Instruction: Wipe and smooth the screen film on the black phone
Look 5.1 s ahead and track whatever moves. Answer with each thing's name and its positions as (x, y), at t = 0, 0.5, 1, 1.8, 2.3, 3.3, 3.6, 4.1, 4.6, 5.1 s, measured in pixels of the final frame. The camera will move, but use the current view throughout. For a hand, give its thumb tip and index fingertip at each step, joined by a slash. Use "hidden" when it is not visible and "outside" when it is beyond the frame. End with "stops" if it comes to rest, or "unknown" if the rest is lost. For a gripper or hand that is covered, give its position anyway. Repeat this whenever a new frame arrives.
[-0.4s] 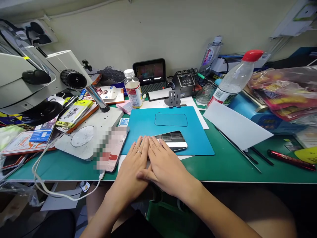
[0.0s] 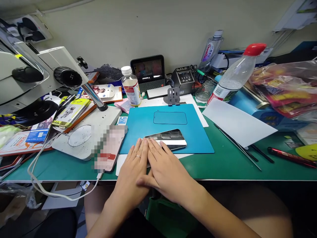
small white cleaning wipe: hidden hidden (152, 138) (164, 134) (171, 136) (183, 136) hidden hidden hidden hidden
left hand: (151, 165)/(149, 141) (154, 163)/(153, 139) (159, 165)/(158, 141) (170, 161)/(167, 138) (176, 160)/(172, 137) (183, 157)/(179, 135) (184, 154)/(180, 133) (181, 154)/(177, 133) (177, 154)/(173, 133) (168, 155)/(167, 134)
right hand: (135, 179)/(142, 144) (139, 176)/(144, 142) (145, 176)/(149, 144) (157, 171)/(159, 139) (162, 171)/(165, 138) (169, 166)/(173, 136) (170, 160)/(174, 134) (165, 159)/(170, 135) (162, 161)/(166, 135) (156, 162)/(159, 135)

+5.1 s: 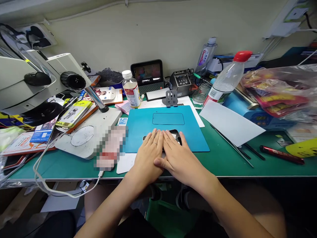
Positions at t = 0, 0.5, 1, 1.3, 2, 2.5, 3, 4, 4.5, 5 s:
small white cleaning wipe: hidden hidden hidden (149, 141) hidden hidden hidden (174, 134) (173, 132) (171, 131)
left hand: (167, 153)/(165, 133) (160, 153)/(158, 134) (152, 155)/(152, 136) (152, 166)/(151, 142) (151, 159)/(150, 138) (156, 157)/(155, 136) (163, 156)/(161, 136) (173, 156)/(168, 135) (176, 152)/(169, 134) (175, 148)/(169, 132)
right hand: (155, 159)/(158, 134) (148, 160)/(152, 135) (140, 163)/(146, 137) (137, 175)/(145, 144) (139, 166)/(142, 139) (146, 164)/(148, 137) (153, 163)/(154, 136) (165, 171)/(163, 134) (167, 166)/(167, 133) (168, 153)/(169, 132)

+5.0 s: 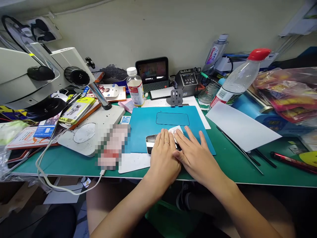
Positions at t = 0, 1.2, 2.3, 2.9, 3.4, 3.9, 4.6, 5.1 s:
small white cleaning wipe: (175, 132) (178, 135) (158, 139) (154, 139) (154, 141) (177, 130) (156, 144) (180, 141)
left hand: (179, 150)/(172, 134) (177, 154)/(175, 134) (156, 162)/(158, 143) (151, 165)/(154, 144) (157, 167)/(156, 145) (181, 148)/(178, 131) (156, 168)/(160, 147) (188, 165)/(183, 143)
right hand: (172, 155)/(173, 134) (170, 154)/(174, 134) (150, 165)/(155, 141) (145, 167)/(150, 142) (148, 171)/(152, 144) (173, 146)/(175, 131) (148, 173)/(154, 146) (177, 169)/(178, 145)

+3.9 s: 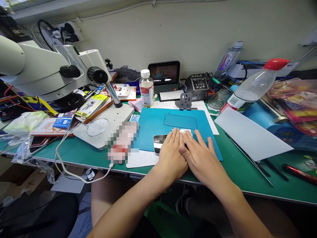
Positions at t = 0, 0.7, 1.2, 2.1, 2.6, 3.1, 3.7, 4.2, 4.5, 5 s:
small white cleaning wipe: (184, 133) (163, 144) (187, 143) (160, 137) (160, 139) (160, 140) (162, 137) (167, 136) (169, 142) (173, 140)
left hand: (187, 151)/(185, 133) (161, 167)/(167, 147) (193, 167)/(189, 146) (155, 160)/(161, 142) (156, 164)/(162, 145) (158, 166)/(163, 145) (161, 161)/(164, 142) (165, 158)/(167, 140) (170, 162)/(172, 145) (174, 158)/(175, 142)
right hand: (179, 148)/(182, 133) (155, 171)/(161, 146) (182, 170)/(184, 147) (150, 158)/(156, 138) (150, 163)/(156, 142) (151, 166)/(156, 143) (154, 160)/(158, 139) (160, 157)/(163, 137) (162, 166)/(167, 142) (167, 161)/(170, 141)

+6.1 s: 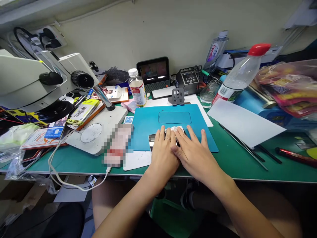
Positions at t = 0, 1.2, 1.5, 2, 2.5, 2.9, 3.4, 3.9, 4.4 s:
small white cleaning wipe: (176, 131) (181, 139) (185, 138) (172, 137) (156, 135) (155, 137) (155, 136) (156, 136) (176, 133)
left hand: (178, 146)/(177, 131) (185, 163)/(186, 143) (190, 159)/(188, 140) (171, 153)/(170, 137) (153, 155)/(155, 138) (153, 159)/(155, 140) (154, 158)/(154, 140) (156, 158)/(156, 140) (179, 154)/(179, 135)
right hand: (171, 148)/(174, 131) (172, 165)/(177, 141) (176, 164)/(181, 141) (161, 158)/(171, 137) (146, 159)/(153, 137) (145, 162)/(151, 139) (145, 161)/(151, 139) (148, 161)/(152, 139) (169, 154)/(172, 135)

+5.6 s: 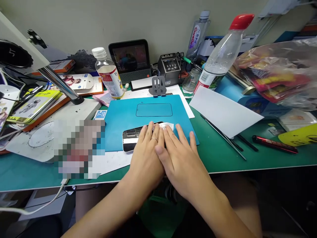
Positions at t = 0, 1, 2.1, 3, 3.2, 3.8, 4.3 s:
small white cleaning wipe: (166, 128) (144, 138) (141, 133) (132, 135) (130, 126) (132, 126) (158, 119)
left hand: (166, 149)/(166, 129) (140, 170)/(146, 143) (140, 151)/(141, 133) (129, 162)/(130, 139) (128, 151)/(129, 131) (131, 150)/(132, 131) (158, 138)/(156, 121)
right hand: (157, 147)/(161, 128) (127, 179)/(140, 141) (129, 157)/(141, 132) (117, 171)/(126, 139) (116, 155)/(126, 130) (120, 153)/(129, 129) (152, 138)/(155, 121)

